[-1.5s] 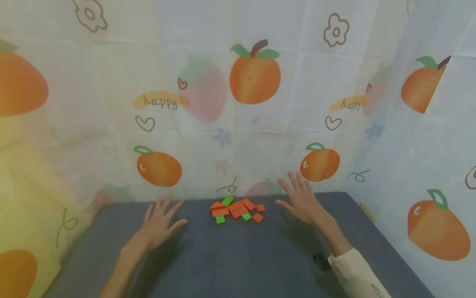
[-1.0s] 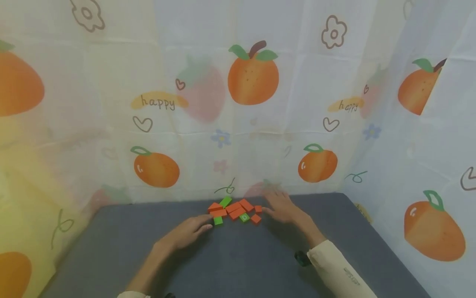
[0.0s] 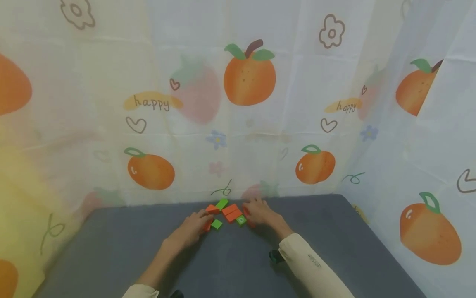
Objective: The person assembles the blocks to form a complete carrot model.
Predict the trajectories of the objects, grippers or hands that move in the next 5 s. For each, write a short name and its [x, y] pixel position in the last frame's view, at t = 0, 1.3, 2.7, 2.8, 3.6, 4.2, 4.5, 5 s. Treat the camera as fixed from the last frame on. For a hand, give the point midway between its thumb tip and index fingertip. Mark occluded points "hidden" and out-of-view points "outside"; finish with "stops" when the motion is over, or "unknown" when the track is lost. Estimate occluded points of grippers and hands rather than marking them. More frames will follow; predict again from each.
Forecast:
orange rectangular block: [208, 224] [213, 264] [218, 269] [218, 269] [218, 269] [219, 265] stops
orange rectangular block: [246, 213] [236, 259] [229, 269] stops
left hand: [205, 224] [215, 258] [226, 260] [226, 260] [226, 257] [219, 259] [224, 281] [224, 282]
right hand: [240, 212] [229, 258] [218, 265] [218, 264] [218, 264] [226, 225] [225, 214] [226, 212]

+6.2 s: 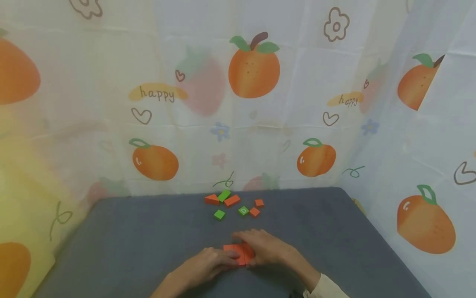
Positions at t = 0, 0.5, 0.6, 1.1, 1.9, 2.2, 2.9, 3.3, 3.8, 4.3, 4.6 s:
small orange square block: [254, 212] [254, 212] [254, 212] [254, 212] [254, 212] [253, 212] [262, 223] [257, 232] [236, 274] [234, 270] [234, 267]
left hand: [233, 267] [233, 265] [233, 265] [233, 262] [232, 259] [232, 259] [231, 257] stops
right hand: [234, 251] [233, 248] [233, 247] [232, 246] [234, 236] [248, 215] [258, 224] [253, 233] [234, 273] [238, 284] [239, 284]

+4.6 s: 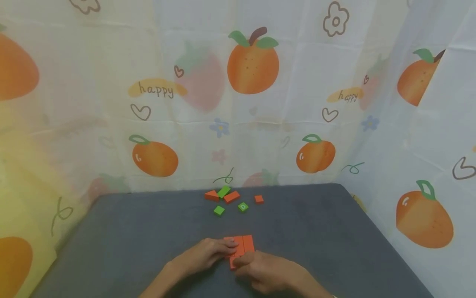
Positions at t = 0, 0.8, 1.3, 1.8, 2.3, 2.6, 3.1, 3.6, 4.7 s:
small orange square block: [259, 199] [259, 199] [257, 198] [263, 204] [264, 219] [257, 242] [246, 260] stops
right hand: [238, 279] [241, 251] [255, 200] [260, 206] [260, 219] [252, 244] [242, 263] [239, 255] [234, 259]

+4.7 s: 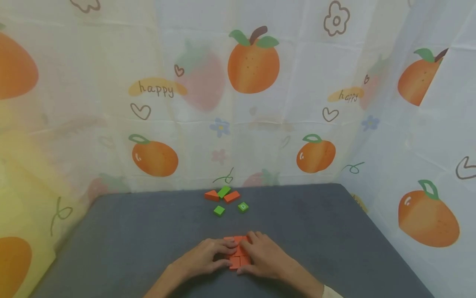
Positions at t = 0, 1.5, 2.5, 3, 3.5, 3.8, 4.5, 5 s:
orange rectangular block: [232, 196] [232, 196] [232, 196] [230, 197] [257, 196] [260, 200] [240, 271] [239, 275]
right hand: [234, 259] [239, 258] [236, 216] [233, 200] [257, 199] [259, 202] [239, 269] [236, 279]

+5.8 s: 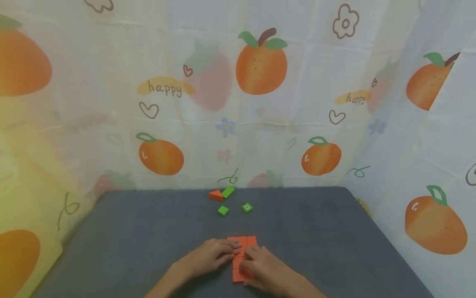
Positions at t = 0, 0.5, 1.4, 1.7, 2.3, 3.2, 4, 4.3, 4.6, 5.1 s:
orange triangular block: [216, 195] [216, 195] [216, 195] [216, 195] [216, 195] [214, 198] [201, 223] [218, 252] [247, 297] [257, 292]
left hand: [234, 253] [234, 253] [234, 253] [235, 253] [235, 252] [208, 201] [197, 222] [216, 259] outside [250, 296]
right hand: [237, 279] [239, 279] [245, 265] stops

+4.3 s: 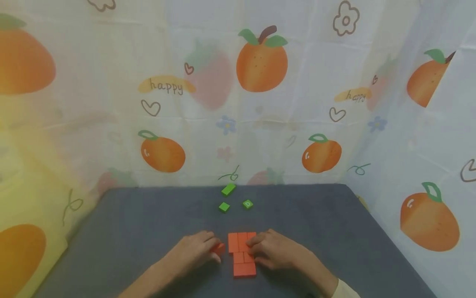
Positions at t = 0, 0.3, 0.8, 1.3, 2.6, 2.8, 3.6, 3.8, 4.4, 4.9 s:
orange triangular block: [219, 248] [247, 291] [257, 286] [257, 290] [250, 279] [250, 278] [245, 280] stops
green rectangular block: [228, 189] [228, 189] [228, 189] [228, 189] [228, 189] [228, 189] [228, 189] [228, 189] [228, 189] [242, 190]
left hand: [217, 254] [241, 294] [250, 290] outside [245, 292] [245, 291] [233, 261] stops
right hand: [249, 259] [248, 259] [248, 259] [247, 258] [247, 258] [247, 258] [249, 246] [252, 234] [238, 188] [243, 191]

